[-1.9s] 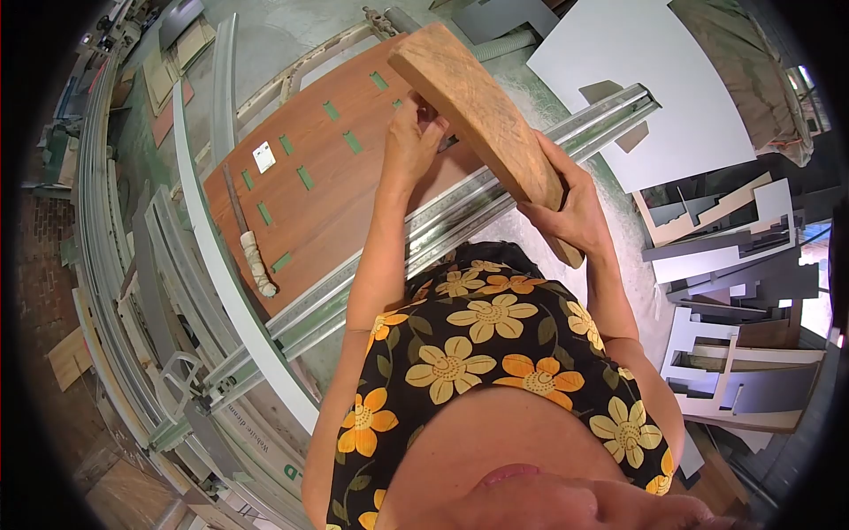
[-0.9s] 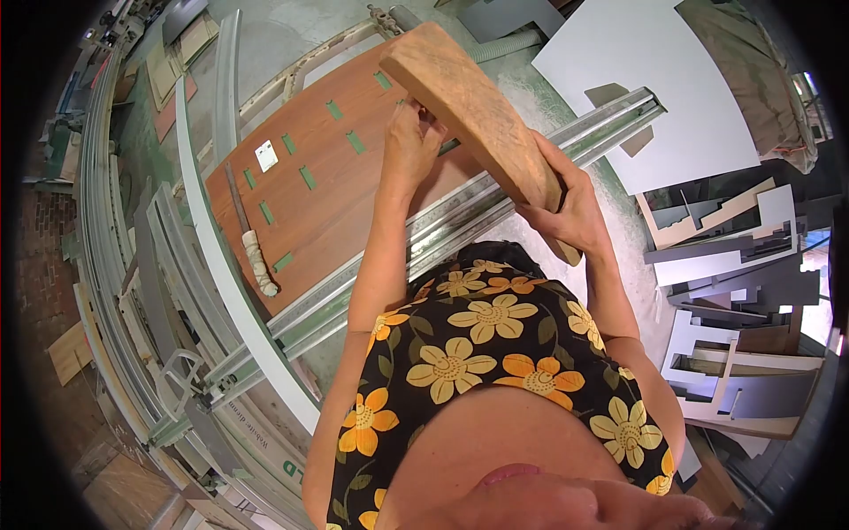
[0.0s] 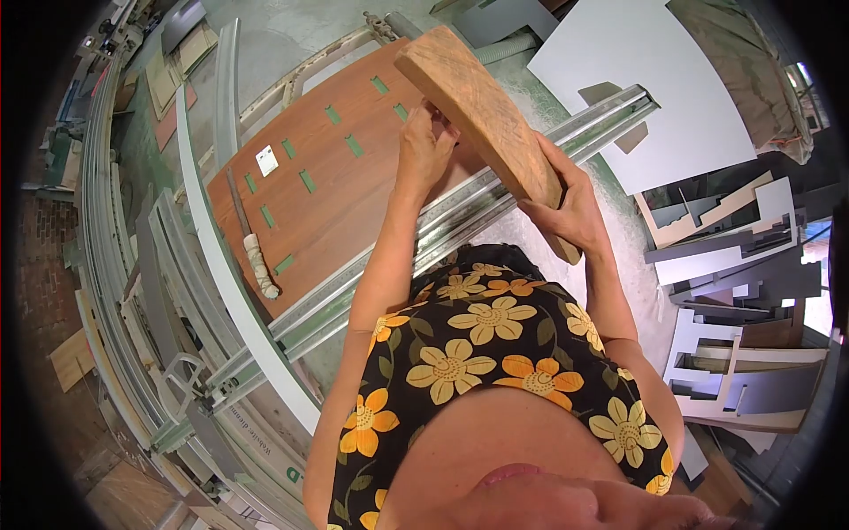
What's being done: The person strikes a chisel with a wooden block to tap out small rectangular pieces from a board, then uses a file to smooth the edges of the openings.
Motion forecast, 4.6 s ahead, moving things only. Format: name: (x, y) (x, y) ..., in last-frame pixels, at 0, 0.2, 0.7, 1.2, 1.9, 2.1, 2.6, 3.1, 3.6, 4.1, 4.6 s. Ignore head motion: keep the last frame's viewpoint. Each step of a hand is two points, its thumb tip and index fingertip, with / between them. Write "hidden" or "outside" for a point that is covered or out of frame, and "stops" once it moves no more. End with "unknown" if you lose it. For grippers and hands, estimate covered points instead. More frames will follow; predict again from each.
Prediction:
wooden block: (491, 126) (491, 130) (487, 129) (475, 129) (480, 125) (483, 121) (488, 127) (483, 134) (473, 134) (477, 124) (481, 127)
chisel with wrapped handle: (436, 119) (436, 120) (432, 122) (419, 119) (422, 115) (429, 115) (433, 118) (429, 117) stops
left hand: (455, 124)/(447, 108) (455, 124)/(445, 107) (450, 124)/(445, 108) (436, 118)/(430, 103) (439, 118)/(432, 102) (444, 120)/(437, 101) (451, 123)/(443, 106) (445, 124)/(440, 105) stops

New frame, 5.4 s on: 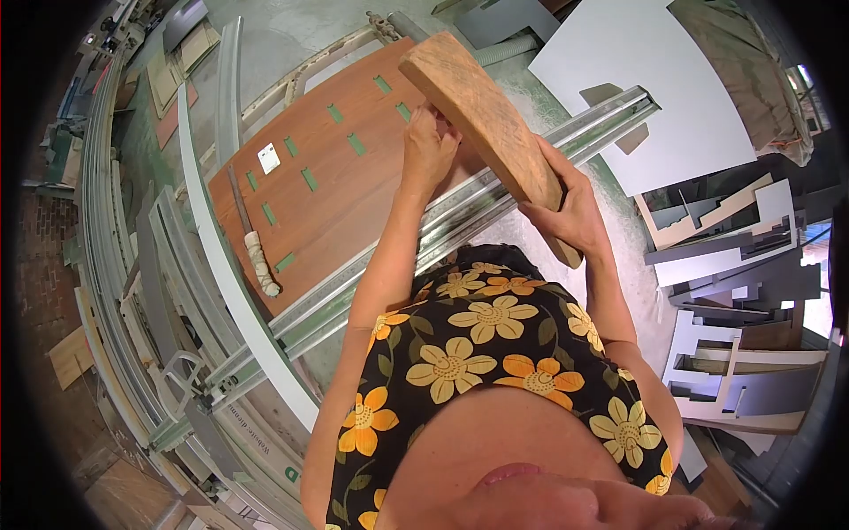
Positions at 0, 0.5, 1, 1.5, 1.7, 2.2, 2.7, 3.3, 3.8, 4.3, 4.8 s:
wooden block: (494, 131) (494, 134) (484, 129) (511, 106) (503, 107) (463, 108) (431, 103) (309, 105) (329, 124) (327, 137) (334, 135)
chisel with wrapped handle: hidden hidden (428, 118) (364, 100) (323, 112) (297, 129) (304, 128) (312, 125) (323, 136) (341, 151) (330, 141)
left hand: (458, 126)/(449, 106) (460, 128)/(451, 111) (449, 120)/(441, 107) (368, 92)/(350, 80) (324, 96)/(309, 96) (305, 112)/(285, 120) (316, 114)/(295, 121) (322, 118)/(302, 120) stops
right hand: (525, 211)/(529, 139) (529, 214)/(532, 141) (522, 213)/(527, 139) (533, 200)/(543, 122) (529, 200)/(537, 122) (500, 201)/(503, 119) (481, 197)/(480, 110) (376, 171)/(353, 74) (387, 168)/(367, 98) (391, 184)/(366, 114) (391, 182)/(371, 114)

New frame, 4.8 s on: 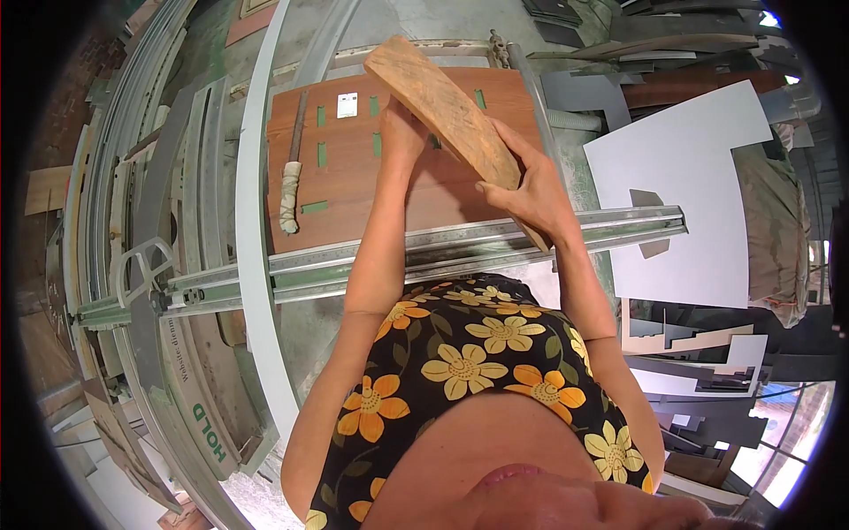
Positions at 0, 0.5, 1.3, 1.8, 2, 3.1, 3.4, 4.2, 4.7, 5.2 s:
wooden block: (455, 121) (465, 111) (473, 110) (435, 107) (429, 103) (384, 117) (386, 109) (400, 111) (406, 126) (396, 114)
chisel with wrapped handle: (428, 122) (424, 108) (420, 104) (343, 99) (345, 98) (341, 107) (340, 109) hidden hidden (287, 114)
left hand: (429, 103)/(415, 87) (439, 105)/(430, 90) (433, 97)/(420, 78) (356, 92)/(337, 84) (359, 93)/(340, 84) (366, 112)/(357, 96) (356, 107)/(342, 90) (381, 109)/(371, 93) (384, 113)/(376, 96) (299, 109)/(283, 105)
right hand: (484, 187)/(493, 122) (491, 180)/(504, 115) (496, 189)/(512, 122) (475, 189)/(483, 115) (469, 186)/(476, 109) (427, 179)/(423, 109) (429, 175)/(427, 101) (438, 180)/(442, 107) (446, 192)/(445, 121) (440, 192)/(439, 116)

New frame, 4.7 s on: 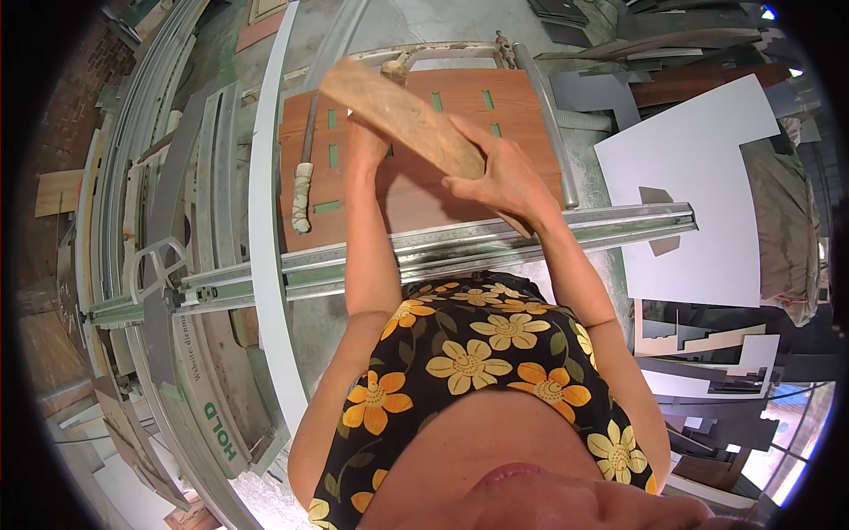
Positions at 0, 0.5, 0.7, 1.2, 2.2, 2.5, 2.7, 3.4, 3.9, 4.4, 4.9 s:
wooden block: (413, 125) (402, 113) (392, 116) (360, 104) (298, 125) (302, 127) (298, 118) (327, 108) (336, 114) (459, 74) (597, 89)
chisel with wrapped handle: hidden (298, 116) (282, 131) (293, 129) (301, 145) (294, 144) (293, 134) (317, 124) (315, 126) (309, 114) (458, 88)
left hand: (393, 113)/(385, 97) (310, 111)/(294, 107) (293, 125)/(279, 122) (303, 126)/(291, 119) (302, 132)/(292, 124) (301, 132)/(289, 120) (301, 129)/(287, 119) (327, 127)/(314, 110) (327, 129)/(313, 114) (321, 110)/(308, 105) (476, 94)/(464, 85)
right hand: (453, 188)/(451, 119) (447, 187)/(445, 114) (438, 188)/(437, 114) (412, 173)/(408, 97) (347, 171)/(341, 103) (350, 174)/(343, 106) (349, 168)/(338, 101) (370, 164)/(363, 96) (380, 170)/(376, 101) (487, 151)/(493, 78) (594, 152)/(611, 100)

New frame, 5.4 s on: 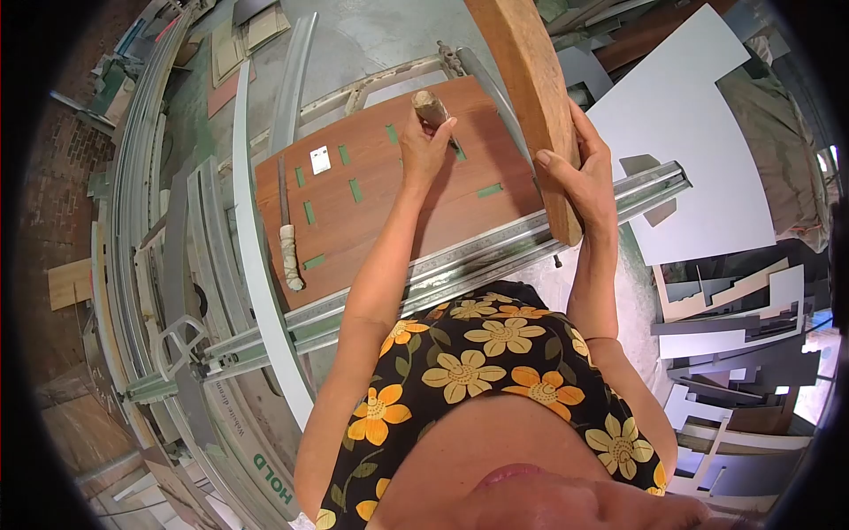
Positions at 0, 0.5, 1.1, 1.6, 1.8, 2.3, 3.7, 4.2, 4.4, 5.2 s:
wooden block: (535, 93) (461, 107) (464, 111) (471, 99) (471, 109) (498, 101) (443, 70) (450, 70) (453, 67) (466, 68)
chisel with wrapped handle: (435, 118) (434, 119) (439, 128) (437, 113) (444, 118) (460, 116) (435, 106) (437, 106) (419, 83) (441, 112)
left hand: (452, 120)/(439, 114) (450, 115)/(436, 108) (456, 122)/(442, 107) (451, 120)/(438, 109) (459, 115)/(448, 98) (471, 111)/(458, 91) (436, 79)/(418, 70) (438, 78)/(423, 65) (434, 78)/(417, 66) (449, 81)/(442, 65)
right hand: (543, 157)/(556, 98) (489, 162)/(494, 106) (495, 171)/(499, 109) (502, 166)/(512, 101) (499, 172)/(509, 110) (516, 166)/(530, 112) (466, 115)/(470, 67) (475, 119)/(476, 70) (478, 116)/(481, 66) (485, 119)/(491, 68)

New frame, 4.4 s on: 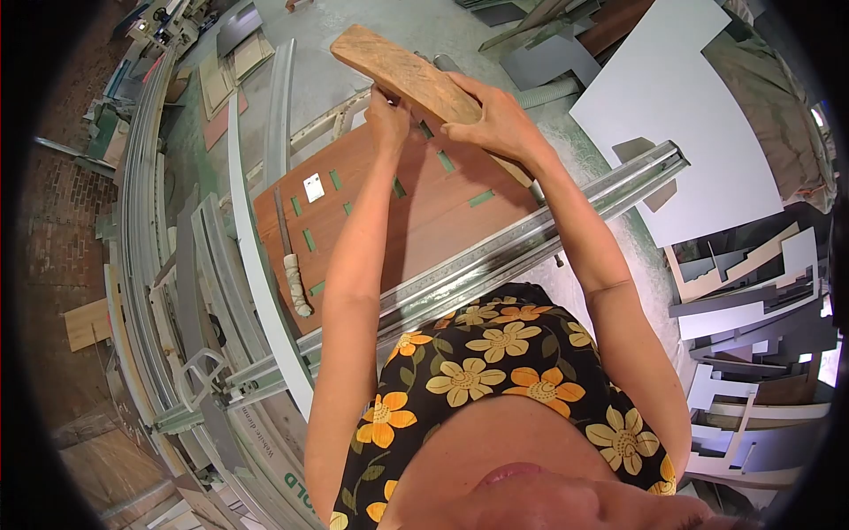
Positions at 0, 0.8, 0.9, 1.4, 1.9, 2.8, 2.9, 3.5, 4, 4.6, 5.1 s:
wooden block: (419, 85) (432, 83) (432, 89) (403, 96) (365, 102) (357, 130) (357, 127) (365, 125) (365, 121) (329, 144) (309, 167)
chisel with wrapped handle: (395, 101) (423, 126) (422, 127) (341, 117) (348, 125) (369, 150) (367, 148) (357, 141) (349, 136) (300, 156) (306, 169)
left hand: (409, 93)/(391, 84) (426, 94)/(417, 79) (421, 95)/(411, 80) (351, 111)/(333, 112) (361, 121)/(344, 116) (357, 124)/(345, 110) (358, 124)/(342, 109) (375, 116)/(368, 102) (353, 118)/(336, 108) (313, 156)/(298, 152) (308, 158)/(294, 148)
right hand: (451, 131)/(448, 78) (458, 132)/(459, 78) (460, 133)/(461, 80) (432, 146)/(436, 89) (403, 155)/(398, 91) (397, 173)/(390, 116) (397, 174)/(390, 113) (401, 168)/(393, 110) (400, 171)/(401, 110) (369, 188)/(359, 126) (347, 201)/(334, 141)

